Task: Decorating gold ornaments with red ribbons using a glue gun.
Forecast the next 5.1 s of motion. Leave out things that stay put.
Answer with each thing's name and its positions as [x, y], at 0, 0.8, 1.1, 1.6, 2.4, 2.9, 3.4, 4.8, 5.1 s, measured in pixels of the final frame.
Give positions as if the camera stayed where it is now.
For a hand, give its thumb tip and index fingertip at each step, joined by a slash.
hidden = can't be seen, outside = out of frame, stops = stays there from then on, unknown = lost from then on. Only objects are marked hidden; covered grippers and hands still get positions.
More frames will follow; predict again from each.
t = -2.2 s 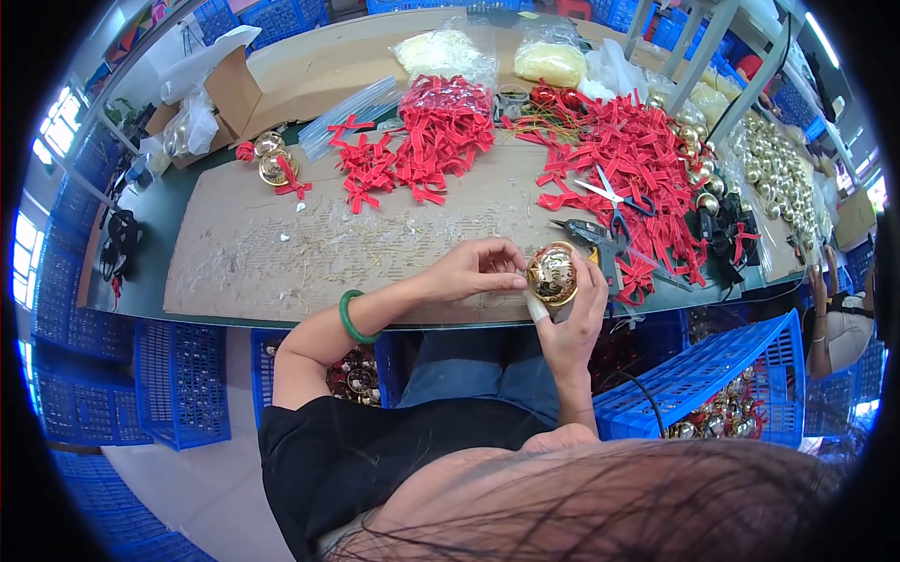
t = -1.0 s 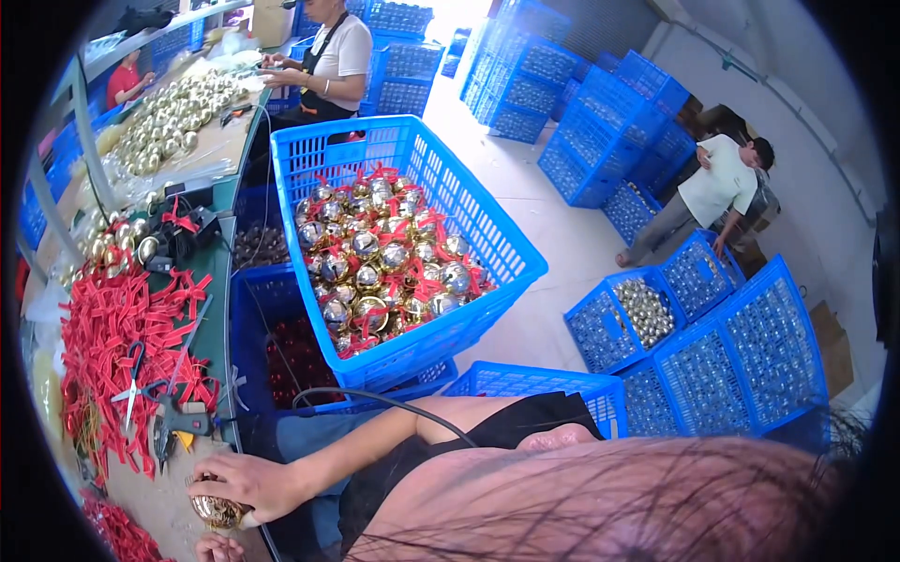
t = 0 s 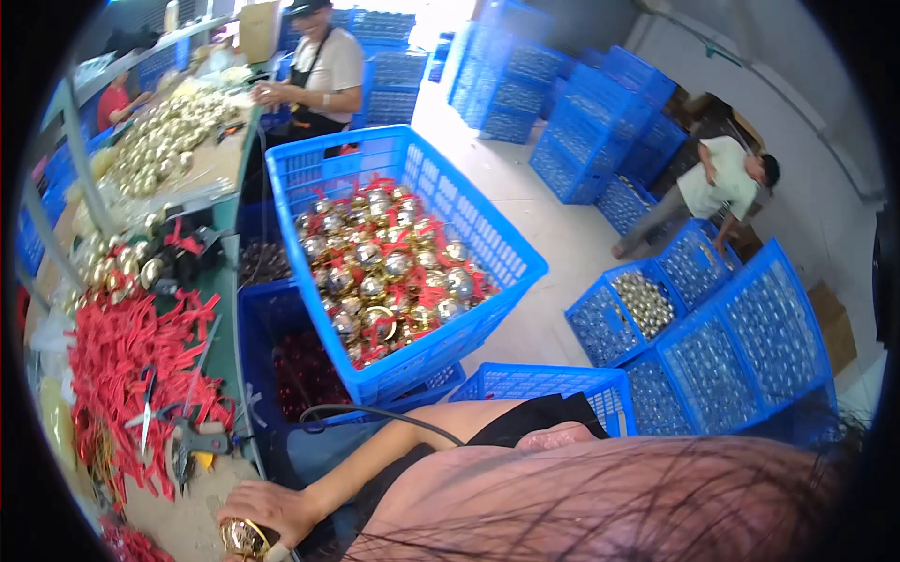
gold bell ornament: [245, 538] [258, 521] [250, 520] [251, 522] [254, 524] [248, 521] [235, 516] [243, 531] [243, 523]
left hand: outside [261, 548]/[260, 540] [288, 551]/[279, 540] outside/[306, 551] [261, 551]/[259, 548] [246, 543]/[246, 537] [226, 537]/[224, 529] [277, 535]/[180, 529] [278, 529]/[185, 520]
right hand: outside/[221, 515] [275, 547]/[233, 501] [259, 551]/[210, 508] outside [278, 546]/[232, 505] [276, 544]/[222, 502] [267, 538]/[207, 488] [220, 453]/[192, 410] [221, 448]/[197, 409]

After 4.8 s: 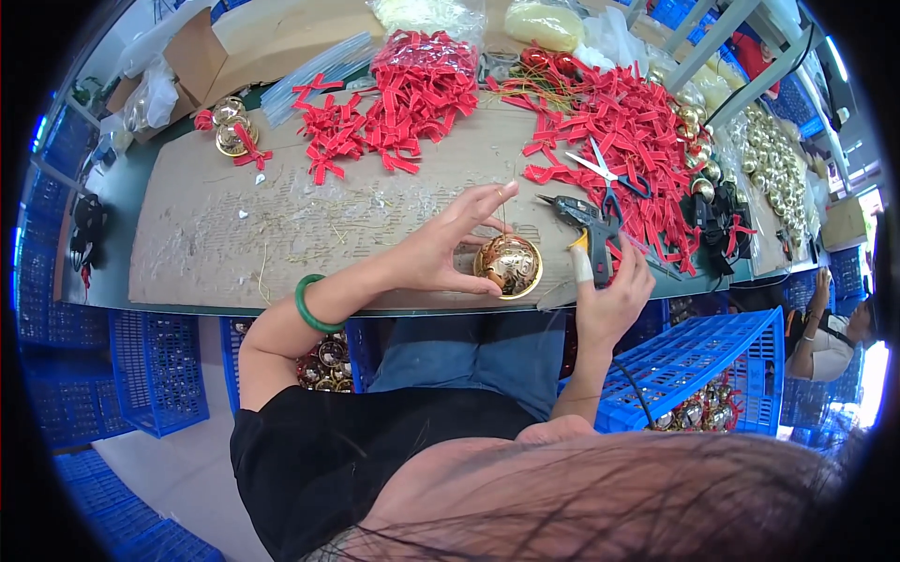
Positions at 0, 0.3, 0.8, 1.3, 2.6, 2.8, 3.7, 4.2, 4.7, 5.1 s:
gold bell ornament: [509, 266] [517, 268] [495, 247] [493, 241] [500, 251] stops
hot glue gun: [591, 225] [592, 225] [589, 223] [575, 239] [577, 245] [577, 246] [588, 248] [580, 252] [585, 258] [582, 260]
left hand: [495, 300]/[512, 181] [502, 304]/[521, 192] [478, 271]/[471, 149] [482, 265]/[470, 142] [497, 284]/[504, 168] [496, 283]/[505, 170] [497, 281]/[506, 171] [500, 287]/[512, 174] [500, 288]/[513, 176] [500, 289]/[514, 183]
right hand: [576, 254]/[621, 234] [569, 249]/[609, 232] [561, 256]/[618, 238] [547, 271]/[605, 246] [555, 279]/[601, 250] [555, 280]/[598, 250] [575, 291]/[610, 262] [564, 292]/[602, 260] [568, 298]/[606, 269] [564, 298]/[605, 274]

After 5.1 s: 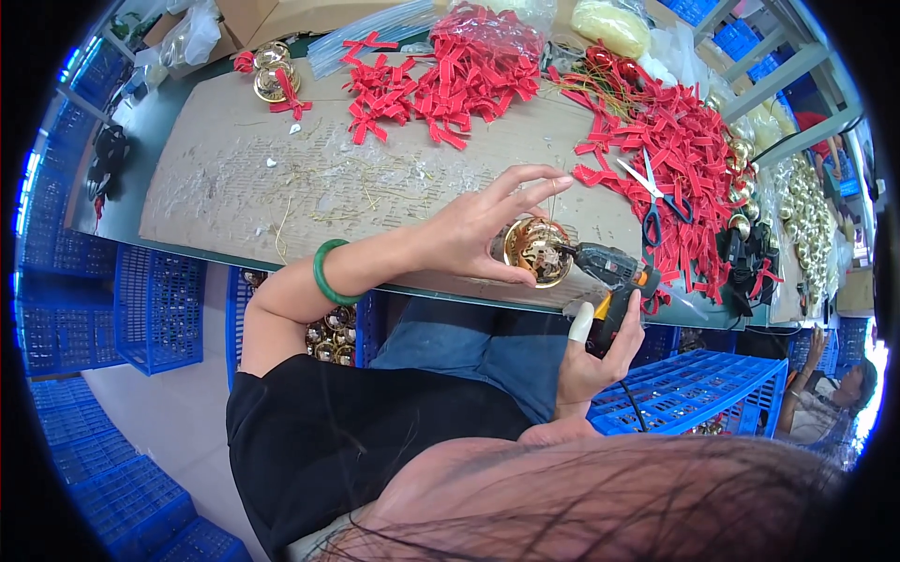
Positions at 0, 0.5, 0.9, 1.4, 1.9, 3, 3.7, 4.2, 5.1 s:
hot glue gun: [616, 273] [616, 273] [615, 275] [616, 278] [616, 278] [618, 283] [640, 240] [626, 246] [626, 246]
left hand: [530, 287]/[568, 180] [530, 288]/[568, 179] [529, 289]/[565, 177] [528, 289]/[567, 178] [527, 285]/[563, 172] [527, 294]/[569, 183] [528, 272]/[544, 148] [531, 291]/[562, 175] [535, 280]/[552, 153]
right hand: [589, 307]/[635, 292] [595, 309]/[633, 292] [591, 306]/[634, 292] [581, 307]/[631, 294] [593, 308]/[628, 289] [580, 309]/[633, 298] [628, 257]/[667, 247] [688, 167]/[708, 145] [567, 114]/[567, 98]

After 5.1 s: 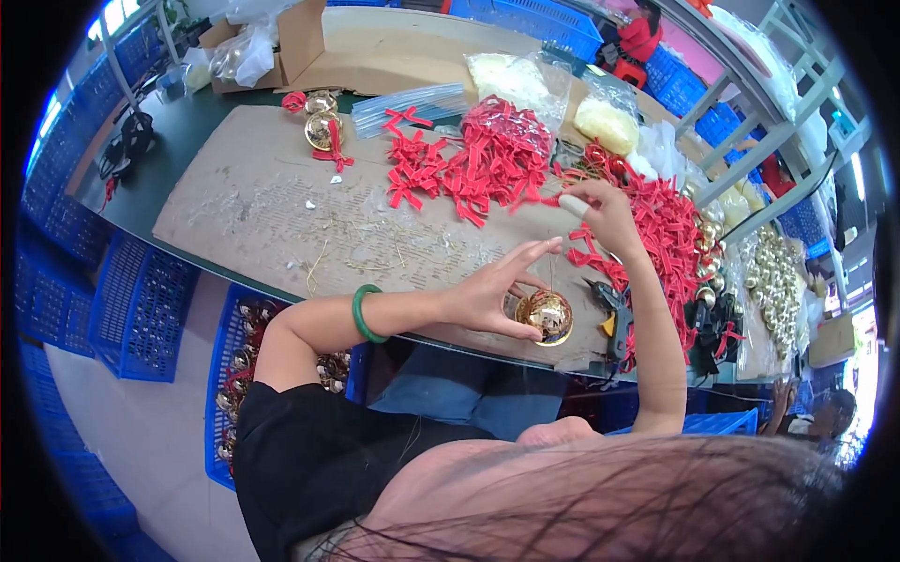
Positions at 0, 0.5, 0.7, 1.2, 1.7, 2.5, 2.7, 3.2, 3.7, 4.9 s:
gold bell ornament: [544, 318] [545, 322] [547, 320] [541, 328] [546, 313] [555, 289] [547, 296] [626, 397] hidden hidden
red ribbon bow: [532, 198] [548, 233] [583, 185] [555, 317] [543, 319] [552, 279] [546, 281] [641, 408] hidden hidden
right hand: [568, 205]/[569, 191] [557, 240]/[555, 225] [593, 200]/[592, 185] [581, 342]/[580, 321] [572, 346]/[562, 320] [549, 416]/[539, 391] [518, 393]/[550, 356] [630, 429]/[640, 389] [480, 417]/[487, 389] [440, 404]/[439, 384]

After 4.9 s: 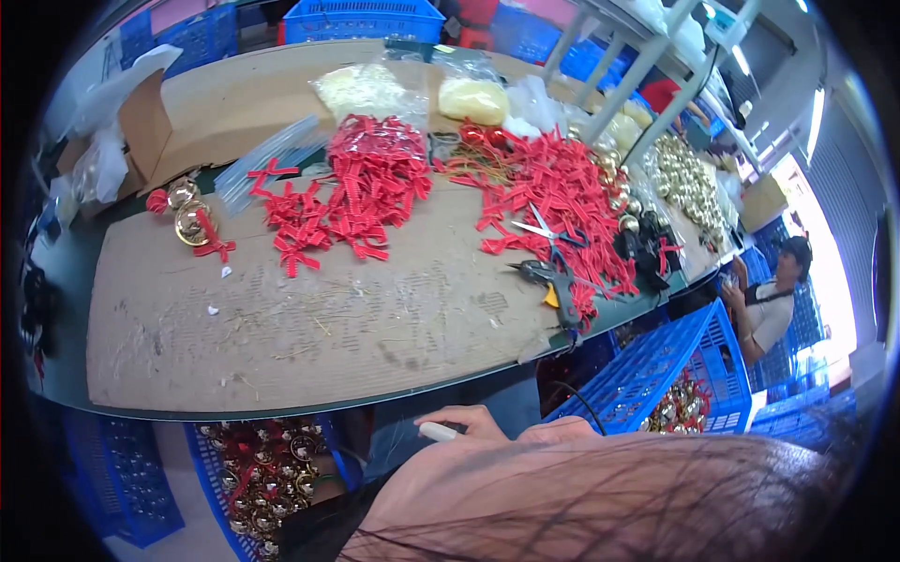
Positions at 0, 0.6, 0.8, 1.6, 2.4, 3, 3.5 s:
gold bell ornament: hidden [336, 481] [409, 421] [500, 369] [104, 492] [127, 534] hidden
left hand: [293, 460]/[279, 466] [321, 471]/[330, 456] [374, 409]/[386, 373] [477, 394]/[454, 319] [136, 482]/[137, 450] [336, 458]/[336, 457] [301, 489]/[281, 490]
right hand: [430, 440]/[418, 423] [412, 457]/[389, 407] [431, 442]/[426, 367] [475, 398]/[501, 323] [435, 376]/[430, 337] [442, 384]/[432, 362] [445, 382]/[438, 361]

